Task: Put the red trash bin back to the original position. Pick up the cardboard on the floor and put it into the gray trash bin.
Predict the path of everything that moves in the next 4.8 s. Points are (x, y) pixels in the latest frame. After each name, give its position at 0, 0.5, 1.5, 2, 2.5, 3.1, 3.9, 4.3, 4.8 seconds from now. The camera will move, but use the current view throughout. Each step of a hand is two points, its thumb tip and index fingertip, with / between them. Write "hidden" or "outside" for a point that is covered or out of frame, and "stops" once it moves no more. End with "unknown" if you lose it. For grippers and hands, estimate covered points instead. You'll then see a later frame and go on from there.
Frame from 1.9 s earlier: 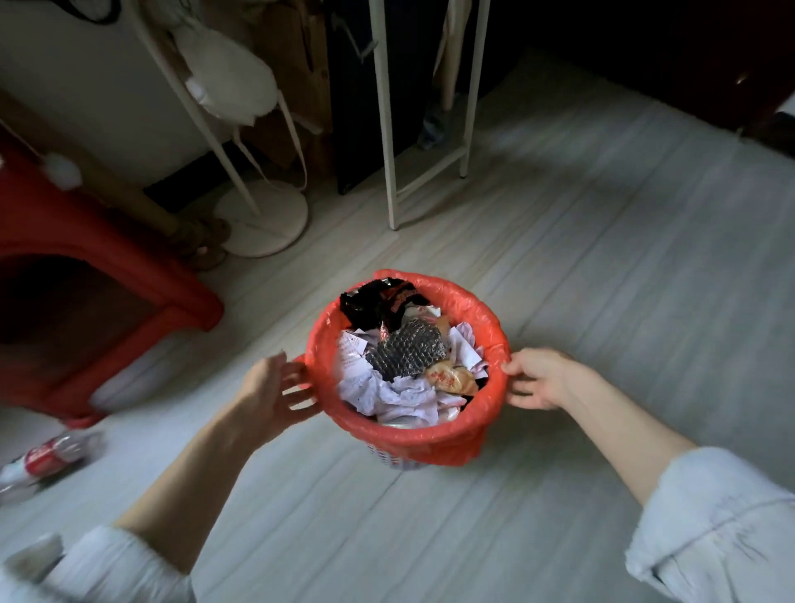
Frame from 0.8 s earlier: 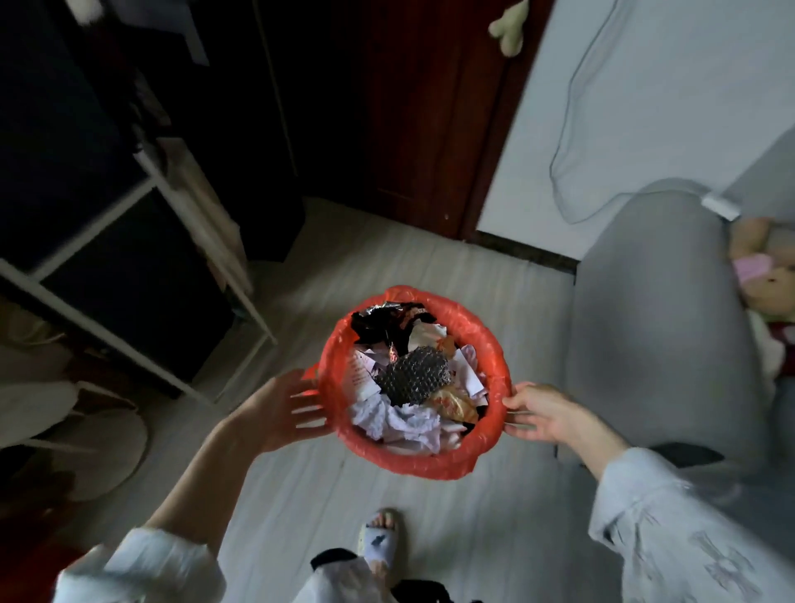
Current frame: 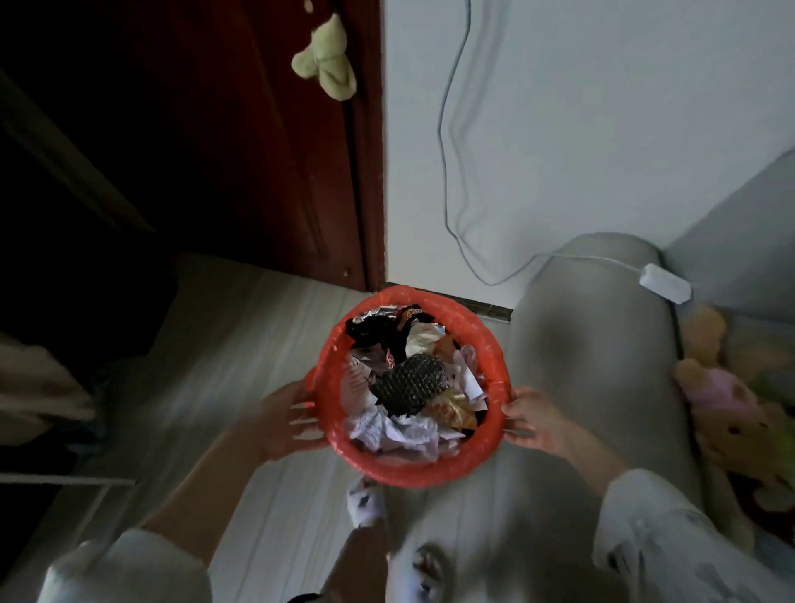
red-lined trash bin full of rubbish: (411, 385) (423, 293) (434, 297) (417, 305) (417, 305) hidden hidden hidden hidden
left hand: (319, 384)/(327, 402) (377, 284)/(378, 295) (397, 287)/(399, 295) (347, 221)/(338, 218) (70, 474)/(35, 475) unknown
right hand: (501, 412)/(498, 400) (474, 314)/(473, 307) (462, 304)/(457, 303) (437, 219)/(432, 217) (154, 327)/(139, 330) unknown

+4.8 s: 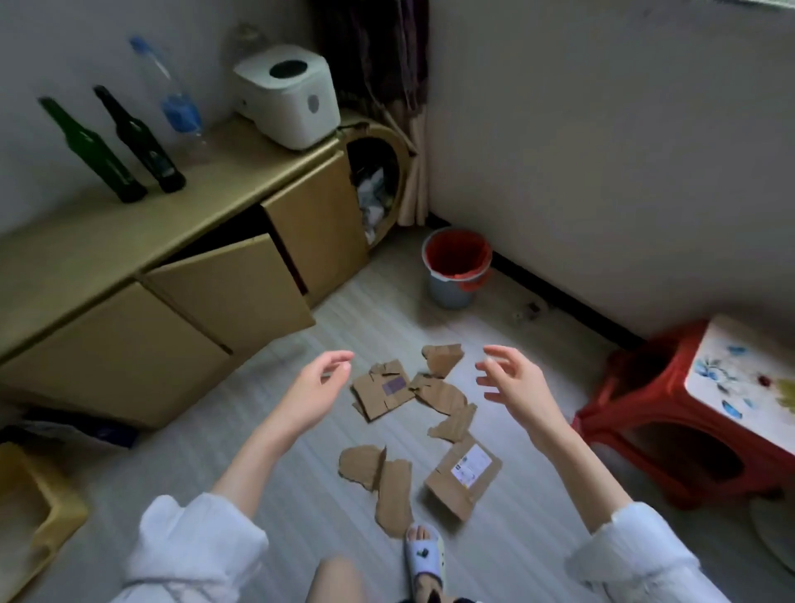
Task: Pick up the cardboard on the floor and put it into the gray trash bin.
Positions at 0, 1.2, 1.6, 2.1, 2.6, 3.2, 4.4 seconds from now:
gray trash bin with red liner: (456, 266) (456, 266) (456, 266) (421, 276) (406, 292) (399, 296) (399, 296)
left hand: (345, 362)/(357, 355) (405, 260)/(412, 261) (424, 278)/(432, 273) (401, 292)/(403, 293) (387, 313)/(395, 309) (372, 371)/(386, 369) (380, 365)/(381, 363)
right hand: (485, 358)/(480, 347) (436, 272)/(444, 272) (444, 287)/(449, 277) (419, 306)/(422, 297) (406, 331)/(414, 316) (394, 389)/(400, 387) (399, 390)/(402, 386)

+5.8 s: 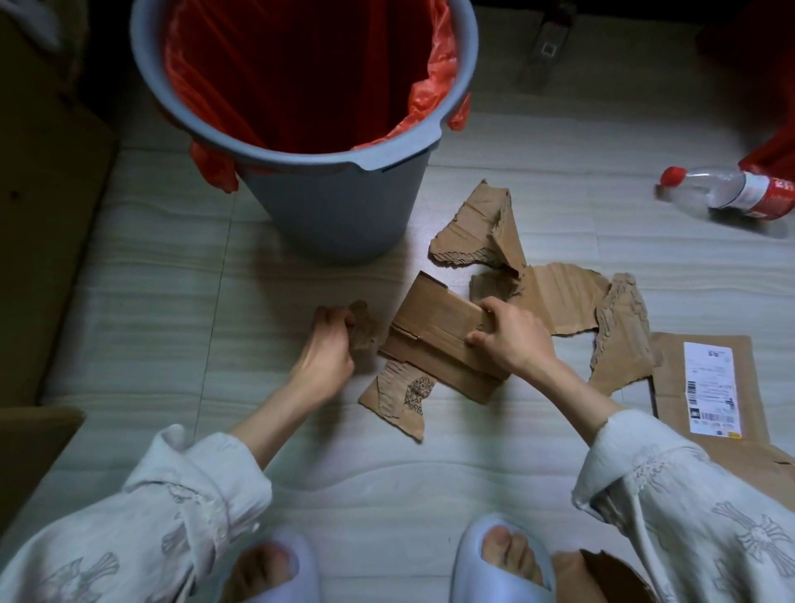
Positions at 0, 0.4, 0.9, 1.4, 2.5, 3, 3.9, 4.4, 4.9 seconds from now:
cardboard with purple label: (445, 338) (465, 311) (609, 98) outside (329, 142) (327, 120) (349, 120) stops
tiny cardboard scrap: (360, 326) (358, 321) (438, 121) hidden hidden hidden hidden hidden hidden
small torn corrugated cardboard scrap: (399, 398) (399, 398) (399, 398) hidden hidden hidden (410, 389) (413, 390) (372, 338)
bent triangular cardboard piece: (481, 231) (481, 231) (481, 231) (481, 231) (481, 231) (481, 231) (481, 231) (481, 231) (465, 223)
left hand: (334, 345)/(347, 319) (352, 323)/(341, 306) (411, 152)/(417, 121) (249, 56)/outside (212, 97)/(129, 10) (203, 88)/(124, 8) (397, 371)/(408, 347) (403, 409)/(403, 354) (378, 345)/(351, 304)
right hand: (465, 330)/(474, 303) (490, 313)/(491, 301) (626, 136)/(655, 110) outside (337, 107)/(333, 100) (339, 116)/(323, 124) (495, 304)/(488, 305) (542, 246)/(555, 255) (461, 251)/(498, 228)

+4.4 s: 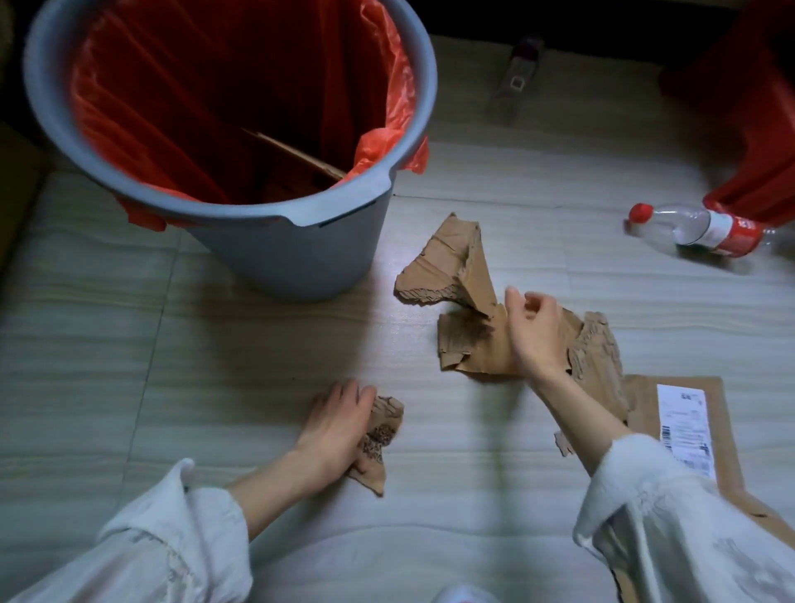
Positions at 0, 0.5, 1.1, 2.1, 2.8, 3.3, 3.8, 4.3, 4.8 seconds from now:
small torn corrugated cardboard scrap: (376, 441) (332, 383) (362, 375) (270, 187) hidden hidden hidden hidden hidden
bent triangular cardboard piece: (447, 267) (433, 261) (525, 236) outside (256, 181) (277, 200) (286, 207) (258, 191) hidden
left hand: (364, 465)/(366, 401) (338, 393)/(309, 347) (372, 362)/(381, 313) (226, 118)/(222, 43) (100, 98)/outside (96, 102)/(39, 4) (97, 101)/outside (94, 104)/(34, 3) (267, 64)/outside
right hand: (511, 288)/(525, 295) (429, 289)/(468, 264) (522, 264)/(532, 258) outside (282, 205)/(288, 197) (319, 250)/(327, 246) (321, 250)/(329, 246) (296, 188)/(263, 185) (496, 9)/outside

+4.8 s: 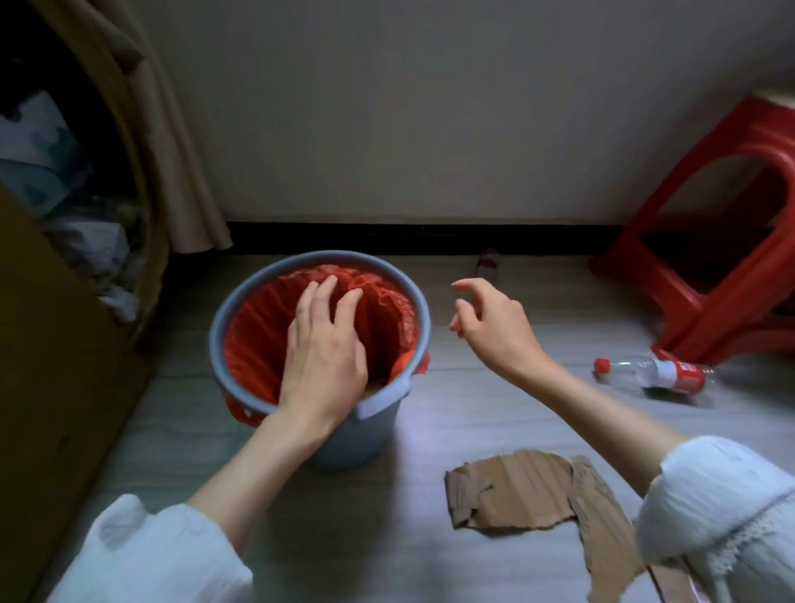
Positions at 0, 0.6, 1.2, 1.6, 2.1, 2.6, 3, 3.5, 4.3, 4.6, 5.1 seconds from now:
wide creased cardboard piece: (513, 491) (517, 490) (494, 498) (472, 526) (462, 509) (481, 496) (514, 352) (310, 310) (341, 399) stops
long jagged cardboard piece: (604, 532) (614, 535) (584, 538) (583, 533) (580, 547) (582, 501) (575, 386) (427, 276) (334, 304) (309, 347) (317, 361)
left hand: (347, 336)/(350, 289) (470, 504)/(509, 468) (452, 536)/(467, 528) (489, 552)/(481, 527) (469, 534)/(473, 496) (479, 509)/(486, 442) (509, 377)/(510, 323) (300, 322)/(279, 296) (277, 318)/(291, 303) (252, 315)/(249, 276) (261, 317)/(252, 278)
right hand: (460, 299)/(448, 282) (590, 507)/(606, 486) (570, 505)/(572, 499) (572, 497)/(570, 489) (570, 508)/(562, 501) (590, 470)/(583, 460) (586, 364)/(589, 362) (453, 266)/(458, 260) (352, 298)/(346, 292) (333, 336)/(320, 338) (317, 361)/(337, 332)

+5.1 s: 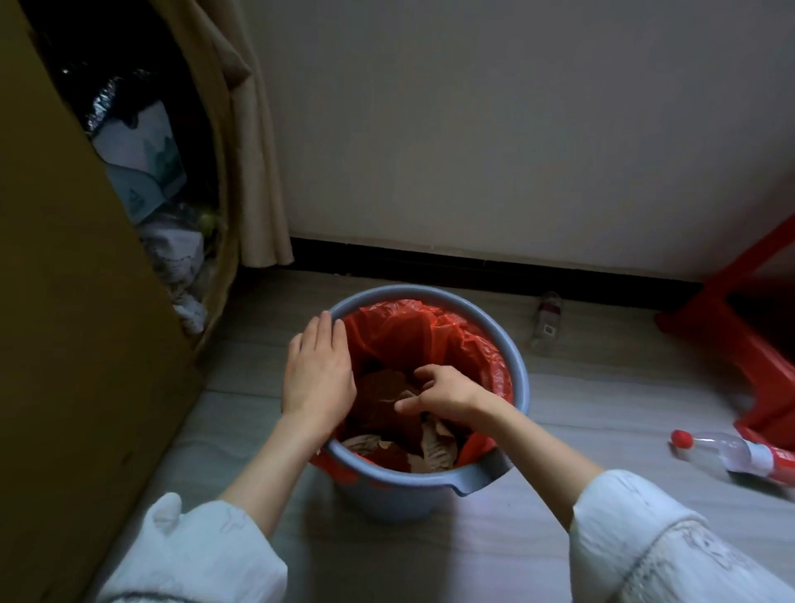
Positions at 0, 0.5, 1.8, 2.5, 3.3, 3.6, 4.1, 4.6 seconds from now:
left hand: (344, 349)/(338, 306) (649, 414)/(678, 378) outside outside outside (630, 591)/outside (566, 566)/(567, 591) (573, 558)/(557, 559)
right hand: (397, 404)/(413, 371) (709, 461)/(693, 452) outside outside outside outside outside outside

